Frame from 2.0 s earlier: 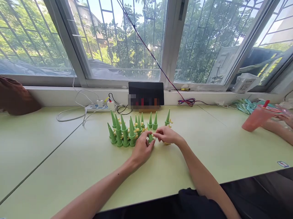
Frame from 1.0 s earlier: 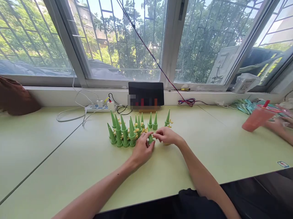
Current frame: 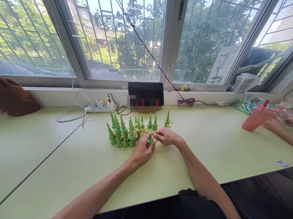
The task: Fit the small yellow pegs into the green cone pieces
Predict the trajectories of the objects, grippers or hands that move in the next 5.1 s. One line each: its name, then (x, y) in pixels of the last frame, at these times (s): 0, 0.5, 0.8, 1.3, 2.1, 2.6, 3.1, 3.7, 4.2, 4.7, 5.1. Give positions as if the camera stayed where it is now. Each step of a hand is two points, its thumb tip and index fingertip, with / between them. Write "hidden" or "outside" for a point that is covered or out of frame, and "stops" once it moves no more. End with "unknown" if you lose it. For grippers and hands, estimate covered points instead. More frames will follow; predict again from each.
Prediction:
green cone piece: (151, 140) (151, 140) (151, 139) (150, 140) (151, 140) (151, 140) (151, 140) (151, 140) (153, 139) (154, 140) (155, 134)
right hand: (154, 136)/(159, 141) (154, 138)/(157, 139) (155, 138)/(158, 140) (154, 135)/(160, 140) (155, 138)/(159, 140) (155, 137)/(160, 140) (154, 136)/(161, 139) (153, 135)/(160, 140) (153, 128)/(157, 136) (154, 131)/(156, 134) (156, 127)/(159, 131)

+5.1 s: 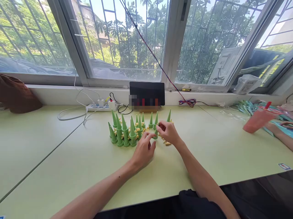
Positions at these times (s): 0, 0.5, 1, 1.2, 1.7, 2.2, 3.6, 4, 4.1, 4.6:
green cone piece: (156, 134) (156, 132) (162, 127) (161, 125) (160, 123) (161, 125) (161, 118) stops
left hand: (154, 142)/(157, 138) (157, 149)/(161, 149) (157, 149)/(161, 150) stops
right hand: (157, 127)/(160, 131) (158, 125)/(159, 129) (164, 120)/(163, 123) (164, 120)/(162, 121) (163, 120)/(161, 122) (162, 119)/(160, 122) (159, 124)/(157, 125) (156, 124)/(154, 125) (156, 123)/(153, 124) (142, 115)/(138, 113)

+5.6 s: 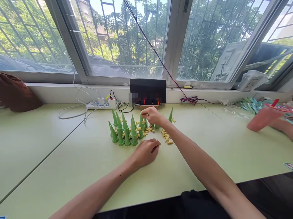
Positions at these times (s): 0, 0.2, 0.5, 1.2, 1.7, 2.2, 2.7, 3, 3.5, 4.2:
left hand: (156, 146)/(161, 147) (156, 146)/(161, 147) (156, 146)/(161, 146) (156, 145)/(160, 146) (154, 144)/(154, 148) (154, 144)/(153, 148) (150, 142)/(148, 142) (148, 139)/(147, 139) (149, 139)/(148, 139) (150, 140)/(149, 141)
right hand: (142, 116)/(141, 120) (144, 116)/(143, 120) (146, 117)/(146, 121) (145, 117)/(145, 121) (148, 114)/(147, 115) (138, 116)/(138, 118) (142, 114)/(142, 117) (142, 114)/(142, 117) (143, 113)/(142, 117) (140, 112)/(140, 115)

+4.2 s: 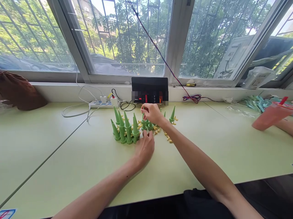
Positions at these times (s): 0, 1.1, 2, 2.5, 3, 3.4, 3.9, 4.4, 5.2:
green cone piece: (143, 122) (138, 120) hidden hidden hidden hidden hidden hidden hidden
left hand: (152, 138)/(151, 139) (151, 138)/(150, 140) (152, 139)/(152, 138) (151, 140)/(152, 138) (154, 139)/(156, 138) (155, 135)/(154, 139) (108, 115)/(111, 116) unknown
right hand: (142, 110)/(142, 114) (135, 110)/(134, 114) (159, 117)/(156, 117) (157, 122)/(155, 123) (154, 126)/(152, 129) (154, 126)/(152, 129) (140, 141)/(143, 138) (135, 144)/(141, 142) (136, 141)/(141, 140)

